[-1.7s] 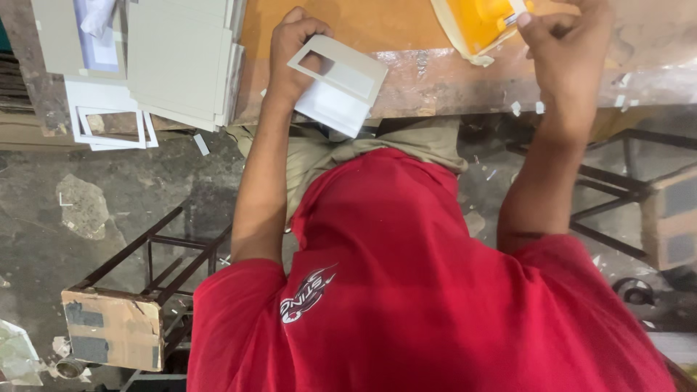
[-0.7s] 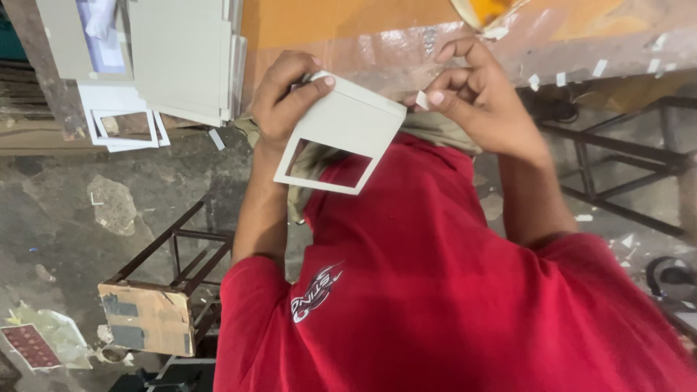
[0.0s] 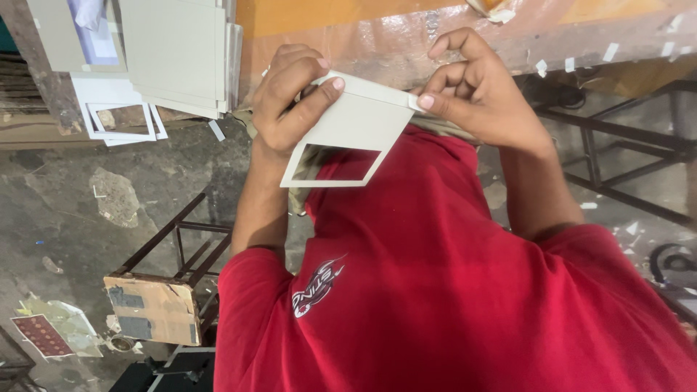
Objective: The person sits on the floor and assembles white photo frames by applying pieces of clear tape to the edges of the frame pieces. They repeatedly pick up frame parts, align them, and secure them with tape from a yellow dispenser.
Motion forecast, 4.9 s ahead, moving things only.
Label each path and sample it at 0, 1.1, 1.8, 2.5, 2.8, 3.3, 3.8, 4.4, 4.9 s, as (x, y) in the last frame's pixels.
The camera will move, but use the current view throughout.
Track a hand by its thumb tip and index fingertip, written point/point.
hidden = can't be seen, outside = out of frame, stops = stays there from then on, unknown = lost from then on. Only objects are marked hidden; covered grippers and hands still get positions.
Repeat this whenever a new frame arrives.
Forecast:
grey-white folded photo frame card: (348, 128) (366, 63) (371, 68) (387, 70) (387, 70) (382, 70) (369, 50) (367, 55) (362, 54)
small piece of tape: hidden hidden hidden hidden hidden hidden hidden outside (576, 10)
left hand: (349, 89)/(340, 79) (323, 63)/(316, 51) (314, 75)/(329, 54) (359, 25)/(377, 4) (364, 16)/(376, 6) (370, 20)/(382, 12) (350, 77)/(325, 40) (358, 83)/(330, 45) (363, 94)/(341, 64)
right hand: (425, 98)/(434, 56) (397, 43)/(403, 10) (391, 27)/(390, 18) (391, 20)/(411, 16) (393, 22)/(415, 18) (395, 20)/(417, 19) outside outside (580, 16)/(588, 10)

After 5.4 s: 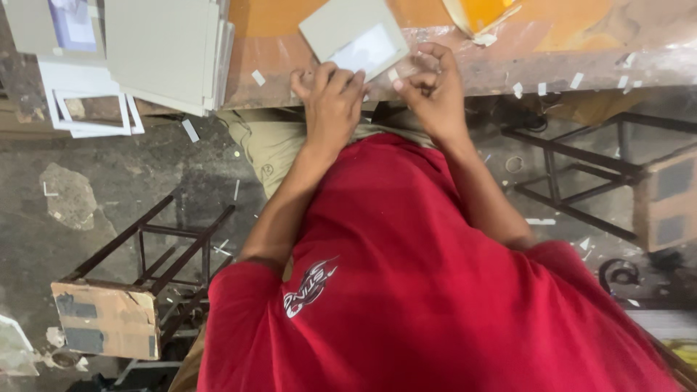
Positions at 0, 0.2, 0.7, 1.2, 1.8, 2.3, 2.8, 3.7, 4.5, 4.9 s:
grey-white folded photo frame card: (354, 33) (353, 30) (353, 31) (356, 24) (363, 27) (369, 29) (400, 75) (357, 45) (358, 46) (344, 32)
small piece of tape: (393, 75) (385, 68) (382, 69) (382, 67) (386, 71) (393, 70) (406, 126) hidden hidden hidden
small piece of tape: hidden hidden hidden hidden hidden hidden hidden hidden (525, 16) (563, 30)
left hand: (368, 86)/(364, 73) (368, 82)/(364, 68) (370, 83)/(371, 68) (375, 73)/(372, 71) (365, 79)/outside (375, 80)/outside (391, 143)/(366, 36) (355, 101)/(349, 26) (349, 100)/(346, 26) (284, 54)/(310, 11)
right hand: (397, 81)/(420, 46) (389, 72)/(410, 53) (385, 66)/(408, 58) (386, 69)/(408, 59) (387, 69)/(410, 59) (391, 73)/(393, 59) (439, 35)/(452, 29) outside (526, 29)/(556, 13) (563, 45)/(584, 33)

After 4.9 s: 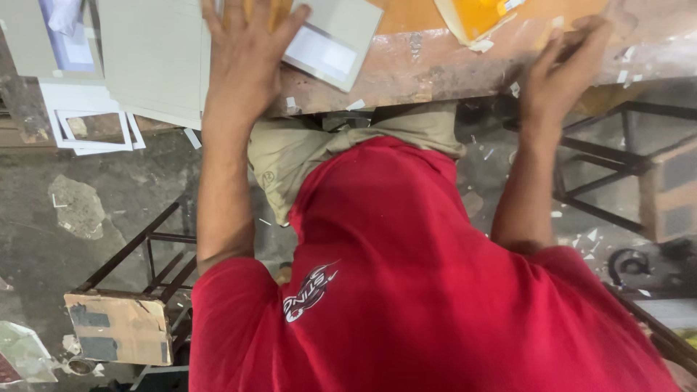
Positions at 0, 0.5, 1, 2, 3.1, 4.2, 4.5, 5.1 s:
grey-white folded photo frame card: (332, 36) (318, 26) (312, 26) (316, 20) (327, 18) (361, 39) (370, 45) (352, 19)
small piece of tape: (558, 23) (362, 44) (356, 41) (347, 37) (361, 42) (385, 78) (375, 96) (328, 51)
left hand: (273, 61)/(297, 16) (354, 53)/(346, 49) (351, 57)/(343, 49) (351, 56)/(345, 56) (351, 65)/outside (385, 113)/(291, 18) (360, 113)/outside (283, 21)/outside
right hand: (559, 39)/(579, 25) (370, 45)/(394, 19) (365, 41)/(387, 21) (348, 32)/(376, 22) (364, 39)/(388, 29) (393, 73)/(391, 42) (481, 9)/outside outside

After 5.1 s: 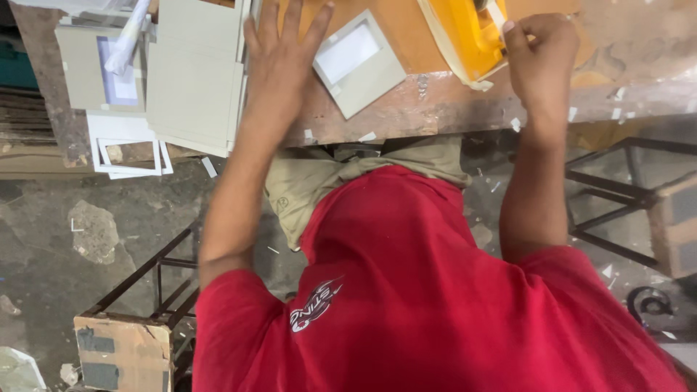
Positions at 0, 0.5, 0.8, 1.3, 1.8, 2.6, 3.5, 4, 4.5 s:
grey-white folded photo frame card: (357, 63) (354, 64) (353, 60) (346, 64) (348, 65) (375, 85) (346, 65) (340, 65) (338, 64)
small piece of tape: (503, 24) (516, 58) (514, 76) (372, 93) (361, 91) (389, 124) hidden hidden hidden
small piece of tape: hidden hidden hidden hidden hidden hidden (508, 33) (516, 65) (543, 78)
left hand: (297, 64)/(320, 11) (325, 74)/(305, 46) (328, 72)/(307, 44) (320, 65)/(303, 41) (344, 86)/(309, 38) (374, 135)/(324, 75) (386, 98)/(329, 54) (377, 93)/(325, 53) (372, 93)/(325, 53)
right hand: (510, 29)/(516, 35) (519, 62)/(519, 67) (520, 78)/(524, 70) (375, 97)/(391, 57) (364, 92)/(388, 83) (379, 106)/(378, 89) (513, 45)/(514, 41) (523, 71)/(560, 54) (556, 91)/(561, 91)

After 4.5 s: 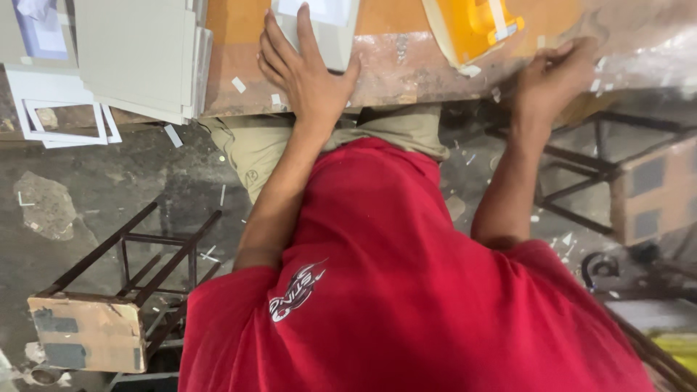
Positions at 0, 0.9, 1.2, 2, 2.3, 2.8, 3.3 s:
grey-white folded photo frame card: (318, 22) (306, 24) (307, 23) (306, 24) (309, 22) (288, 16) (304, 29)
small piece of tape: (541, 42) (331, 49) (329, 48) (320, 45) (326, 49) (318, 45) (324, 64)
left hand: (357, 57)/(303, 7) (327, 58)/outside (319, 64)/outside (325, 63)/outside (327, 61)/outside (315, 59)/(235, 7) (327, 89)/(228, 27)
right hand: (554, 57)/(560, 57) (331, 52)/(346, 3) (330, 46)/(348, 6) (324, 42)/(350, 15) (330, 44)/(353, 20) (328, 53)/(351, 15) (336, 55)/(350, 22)

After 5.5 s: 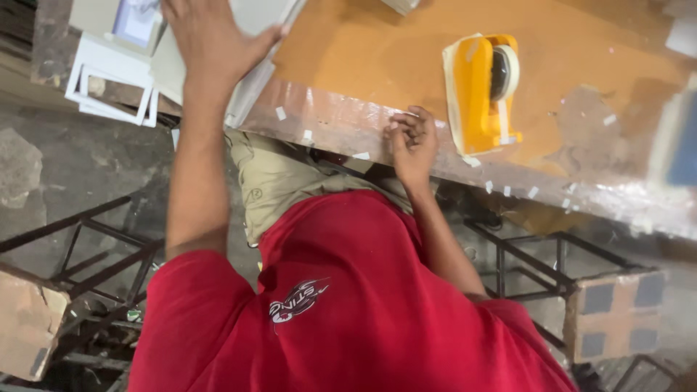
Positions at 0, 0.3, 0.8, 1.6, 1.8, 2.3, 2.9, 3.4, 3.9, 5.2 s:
grey-white photo frame card with flaps: (242, 27) (209, 43) (159, 51) (322, 81) (317, 74) (364, 122) (378, 81) (384, 87) (392, 87) (408, 85)
small piece of tape: hidden hidden hidden hidden hidden hidden (506, 140) (512, 140) (508, 183) (547, 190)
left hand: (270, 46)/outside (262, 79)/outside (237, 62)/outside (313, 101)/(308, 85) (310, 101)/(317, 91) (336, 128)/(339, 122) (346, 137)/(341, 154) (340, 145)/(339, 158) (337, 142)/(335, 157) (351, 148)/(344, 153)
right hand: (395, 125)/(409, 108) (393, 126)/(406, 111) (391, 125)/(403, 110) (376, 120)/(374, 99) (383, 118)/(384, 100) (390, 128)/(394, 111) (510, 149)/(516, 147) (514, 148)/(530, 146) (510, 183)/(519, 185) (541, 200)/(547, 201)

